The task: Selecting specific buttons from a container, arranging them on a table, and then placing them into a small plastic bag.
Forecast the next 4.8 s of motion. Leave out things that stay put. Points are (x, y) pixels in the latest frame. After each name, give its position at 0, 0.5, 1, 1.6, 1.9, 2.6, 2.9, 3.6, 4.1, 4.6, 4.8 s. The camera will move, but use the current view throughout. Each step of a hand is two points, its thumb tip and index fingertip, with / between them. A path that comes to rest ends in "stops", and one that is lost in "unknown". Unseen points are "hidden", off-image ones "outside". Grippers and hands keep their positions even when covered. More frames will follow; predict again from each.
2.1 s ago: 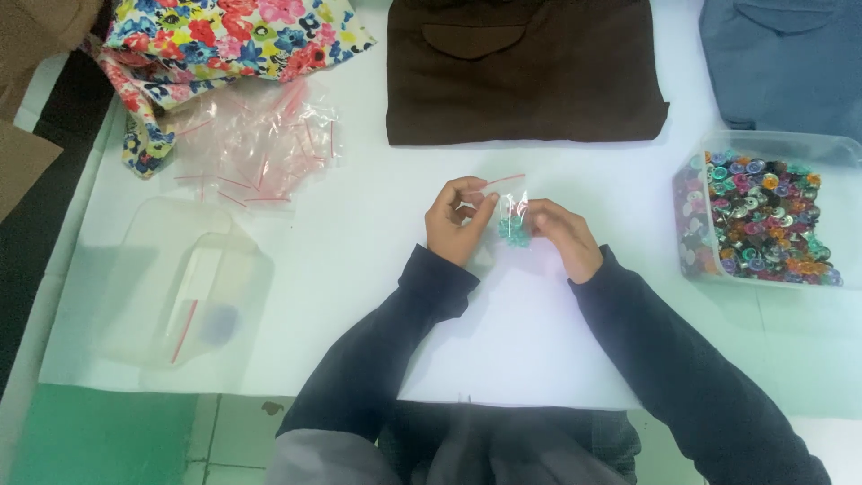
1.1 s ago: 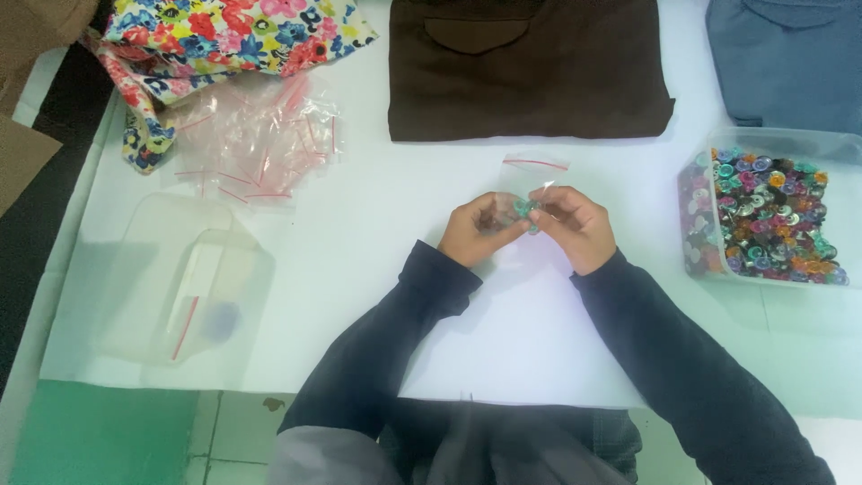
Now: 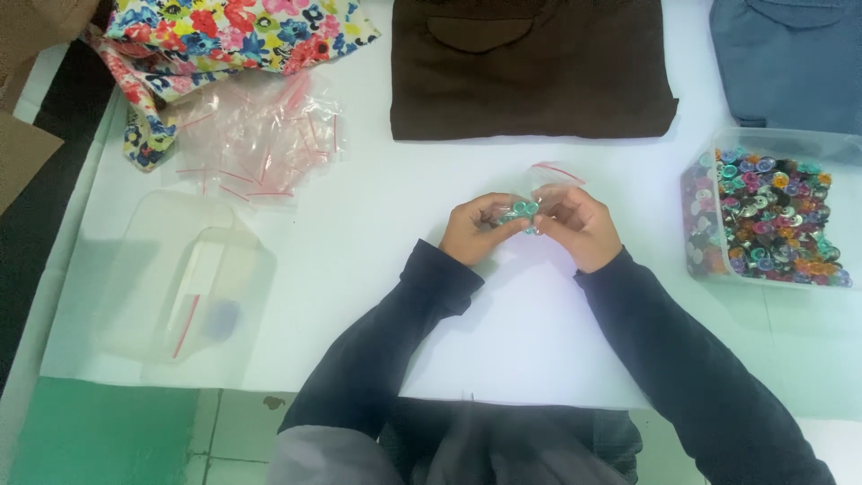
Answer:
small zip bag of teal buttons: (541, 198) (526, 198) (526, 189) (530, 185) (538, 193) (547, 207) (542, 210) (553, 204) (554, 197) stops
left hand: (528, 224)/(524, 201) (520, 220)/(516, 198) (518, 217)/(514, 203) (526, 216)/(523, 198) (524, 218)/(522, 196) (524, 225)/(522, 211) (522, 224)/(518, 221) (530, 228)/(527, 202) (528, 222)/(525, 199) (532, 231)/(531, 198) (525, 226)/(527, 214)
right hand: (536, 222)/(538, 202) (525, 230)/(532, 199) (516, 230)/(525, 213) (548, 200)/(538, 203) (541, 203)/(534, 199) (534, 207)/(538, 208) (535, 214)/(536, 207) (541, 207)/(541, 199) (537, 217)/(541, 201) (544, 215)/(545, 194) (547, 215)/(547, 203)

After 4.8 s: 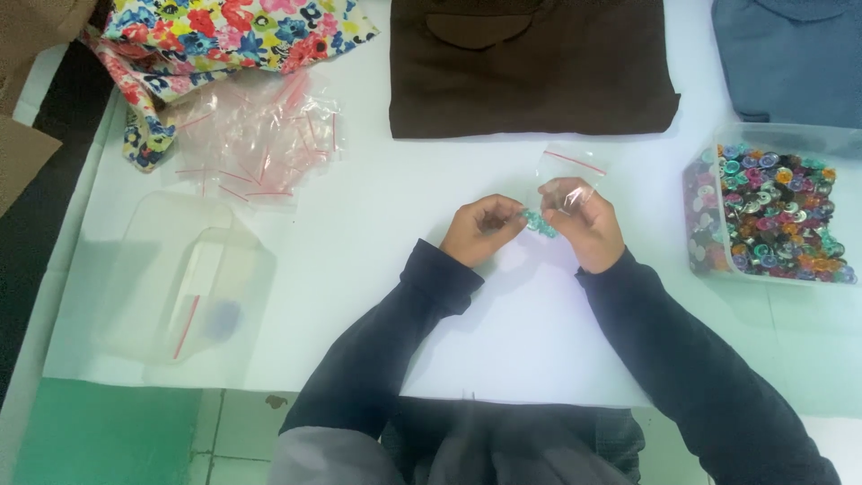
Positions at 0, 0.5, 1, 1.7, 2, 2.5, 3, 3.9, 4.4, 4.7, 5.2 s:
small zip bag of teal buttons: (559, 191) (548, 185) (546, 191) (526, 184) (537, 185) (539, 196) (540, 187) (543, 188) (546, 187) (537, 193) (541, 185)

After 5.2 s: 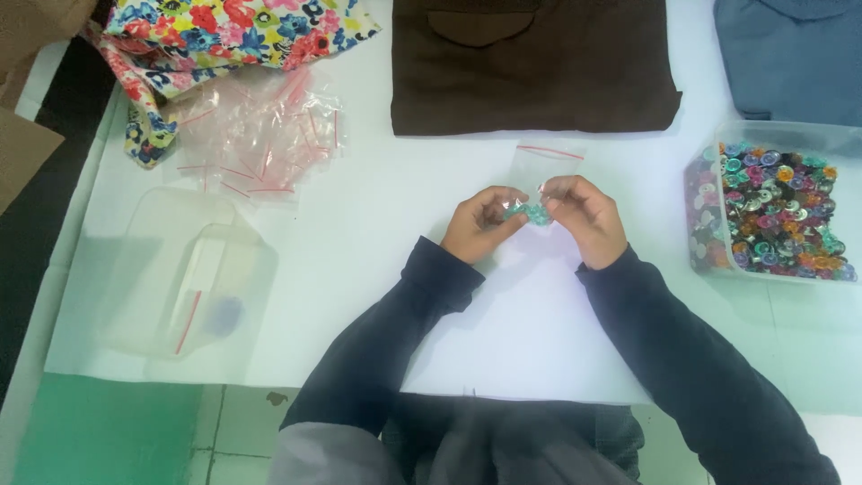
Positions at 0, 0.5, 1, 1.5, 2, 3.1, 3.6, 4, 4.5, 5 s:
small zip bag of teal buttons: (541, 185) (547, 192) (519, 216) (518, 226) (518, 226) (524, 231) (520, 241) (519, 252) (507, 271) (336, 274)
left hand: (524, 220)/(521, 198) (529, 224)/(528, 203) (516, 210)/(513, 204) (509, 206)/(507, 204) (502, 198)/(498, 204) (508, 206)/(505, 211) (515, 214)/(516, 208) (514, 222)/(514, 219) (502, 245)/(499, 235) (340, 267)/(340, 274)
right hand: (550, 200)/(542, 194) (536, 211)/(542, 204) (526, 222)/(519, 211) (546, 198)/(539, 202) (545, 198)/(546, 206) (548, 200)/(547, 202) (535, 214)/(532, 215) (531, 220)/(528, 218) (512, 233)/(506, 234) (351, 264)/(339, 254)

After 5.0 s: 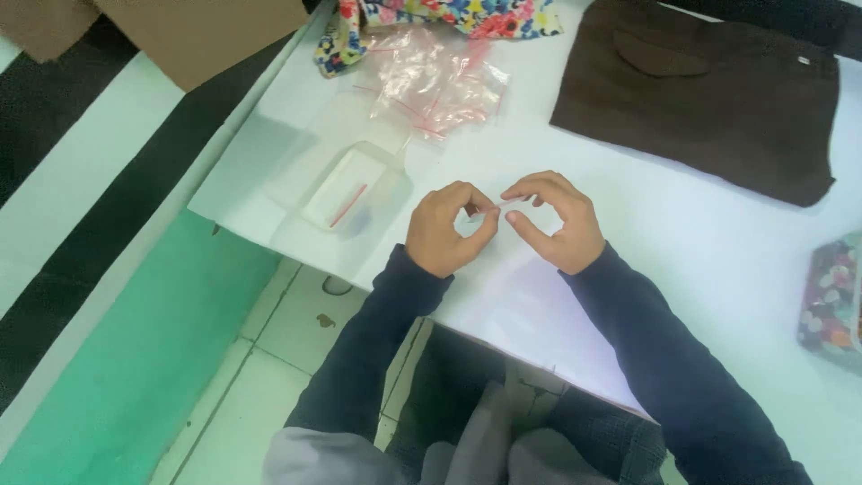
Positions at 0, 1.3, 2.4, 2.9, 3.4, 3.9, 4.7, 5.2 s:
small zip bag of teal buttons: (488, 216) (327, 202) (327, 216) (339, 221) (344, 224) (349, 216) (340, 215) (337, 217)
small zip bag of purple buttons: (354, 213) hidden (363, 178) (373, 189) (371, 196) (370, 185) (366, 186) (363, 187)
left hand: (494, 211)/(490, 217) (320, 189)/(313, 187) (316, 223)/(318, 200) (344, 230)/(337, 210) (350, 231)/(337, 218) (355, 224)/(344, 212) (343, 225)/(328, 215) (411, 249)/(403, 241)
right hand: (509, 210)/(504, 198) (353, 200)/(345, 198) (382, 149)/(376, 149) (394, 163)/(381, 155) (392, 174)/(385, 170) (391, 163)/(378, 157) (387, 163)/(376, 160) (402, 190)/(415, 181)

